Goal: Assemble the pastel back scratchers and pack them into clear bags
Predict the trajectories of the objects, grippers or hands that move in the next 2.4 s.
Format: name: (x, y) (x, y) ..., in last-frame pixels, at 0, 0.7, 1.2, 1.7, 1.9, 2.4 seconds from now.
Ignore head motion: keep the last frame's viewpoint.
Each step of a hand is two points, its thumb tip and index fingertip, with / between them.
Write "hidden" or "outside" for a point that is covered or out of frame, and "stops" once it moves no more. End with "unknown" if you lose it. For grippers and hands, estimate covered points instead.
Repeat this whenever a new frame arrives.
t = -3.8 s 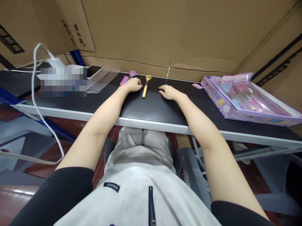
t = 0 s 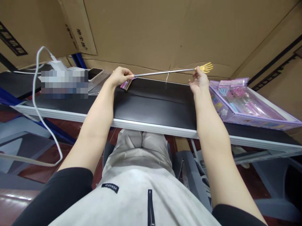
yellow telescopic back scratcher: (168, 72) (162, 75) (168, 69) (171, 71) (171, 72) (164, 75)
left hand: (134, 79)/(132, 78) (151, 80)/(150, 82) (137, 74)/(136, 76) unknown
right hand: (199, 66)/(198, 69) (167, 70)/(169, 73) (197, 61)/(193, 67) (210, 63)/(202, 67) (206, 54)/(196, 68) (169, 66)/(169, 74)

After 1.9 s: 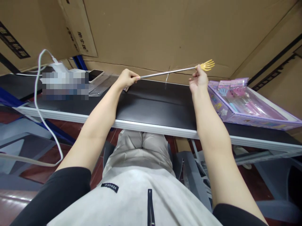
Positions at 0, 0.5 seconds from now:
yellow telescopic back scratcher: (170, 72) (163, 76)
left hand: (140, 80)/(139, 80) (150, 81)/(149, 84)
right hand: (204, 55)/(195, 68) (168, 66)/(168, 74)

